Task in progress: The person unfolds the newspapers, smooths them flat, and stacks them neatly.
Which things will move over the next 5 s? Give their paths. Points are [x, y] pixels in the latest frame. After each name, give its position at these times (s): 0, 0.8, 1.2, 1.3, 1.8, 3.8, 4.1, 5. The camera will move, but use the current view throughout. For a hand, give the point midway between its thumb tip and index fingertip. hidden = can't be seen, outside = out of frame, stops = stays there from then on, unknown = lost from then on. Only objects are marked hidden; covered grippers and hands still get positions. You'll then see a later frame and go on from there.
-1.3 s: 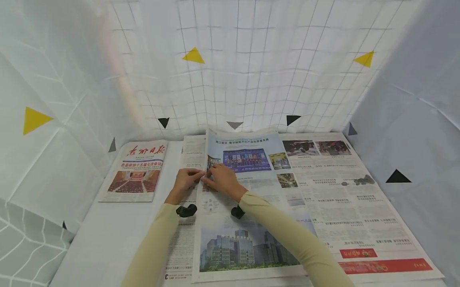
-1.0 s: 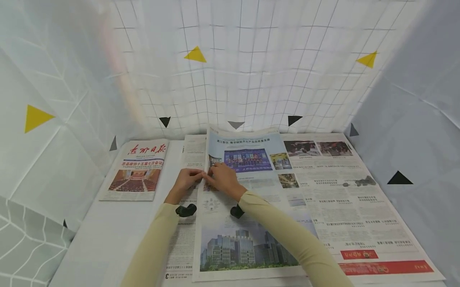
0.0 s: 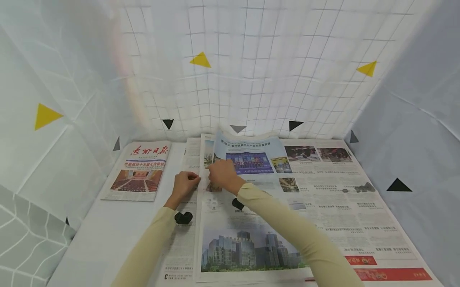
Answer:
newspaper with blue page and city photos: [251, 201] [244, 202] [241, 203] [241, 203] [242, 202] [271, 197] stops
left hand: [204, 178] [194, 177] [189, 177] [189, 177] [199, 172] [195, 177] stops
right hand: [216, 174] [241, 166] [259, 154] [263, 152] [283, 142] [391, 170] [366, 161] [308, 176]

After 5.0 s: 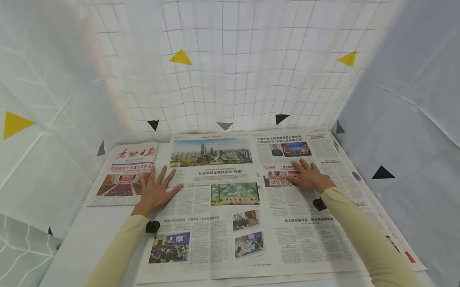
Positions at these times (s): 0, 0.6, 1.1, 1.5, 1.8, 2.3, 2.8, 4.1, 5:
newspaper with red masthead and orange page: [125, 173] [125, 173] [124, 174] [138, 172] [152, 168] [175, 163] [186, 161] [222, 160] [228, 160]
left hand: [183, 178] [149, 177] [147, 173] [161, 168] [174, 164] [197, 165] [210, 169] [247, 174] [216, 175]

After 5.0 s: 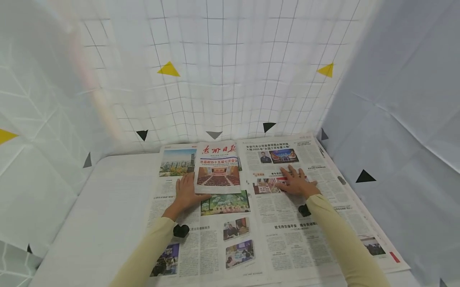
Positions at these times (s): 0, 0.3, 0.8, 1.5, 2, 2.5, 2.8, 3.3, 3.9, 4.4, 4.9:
newspaper with red masthead and orange page: [218, 167] [219, 167] [219, 167] [218, 167] [218, 167] [219, 166] [219, 166] [220, 167] [223, 165] [231, 165] [236, 165]

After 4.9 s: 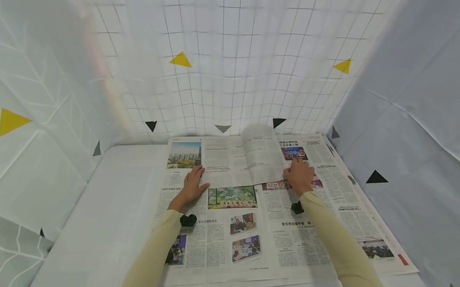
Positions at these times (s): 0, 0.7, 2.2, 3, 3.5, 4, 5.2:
newspaper with red masthead and orange page: [244, 160] [243, 160] [243, 161] [240, 159] [237, 160] [236, 157] [234, 154]
left hand: [211, 176] [211, 176] [211, 178] [207, 175] [201, 176] [201, 177] [193, 172]
right hand: [296, 169] [266, 165] [276, 164] stops

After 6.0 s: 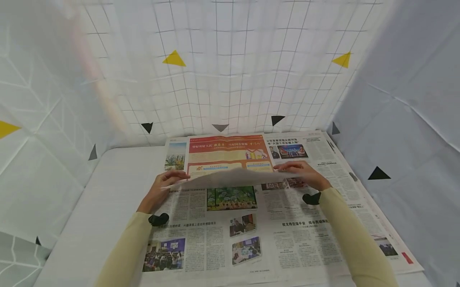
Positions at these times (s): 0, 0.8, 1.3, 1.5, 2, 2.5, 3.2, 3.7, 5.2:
newspaper with red masthead and orange page: [231, 171] [236, 198] [236, 198] [236, 198] [236, 198] [234, 198] [233, 199] [232, 200] [226, 201]
left hand: [188, 176] [193, 184] [191, 178] [190, 177] [192, 178] [194, 178] [198, 180] [198, 179] [184, 182]
right hand: [285, 166] [279, 179] [275, 174] [274, 174] [274, 174] [248, 175] [210, 173] [209, 170] [241, 143]

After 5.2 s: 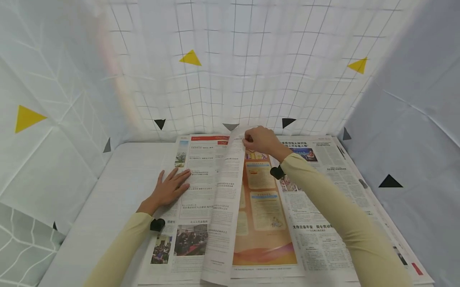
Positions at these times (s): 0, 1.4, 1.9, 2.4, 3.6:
newspaper with red masthead and orange page: [234, 199] [251, 196] [259, 197] stops
left hand: [194, 179] [182, 177] [176, 178] stops
right hand: [252, 144] [323, 138] [353, 144] [369, 148] [304, 169]

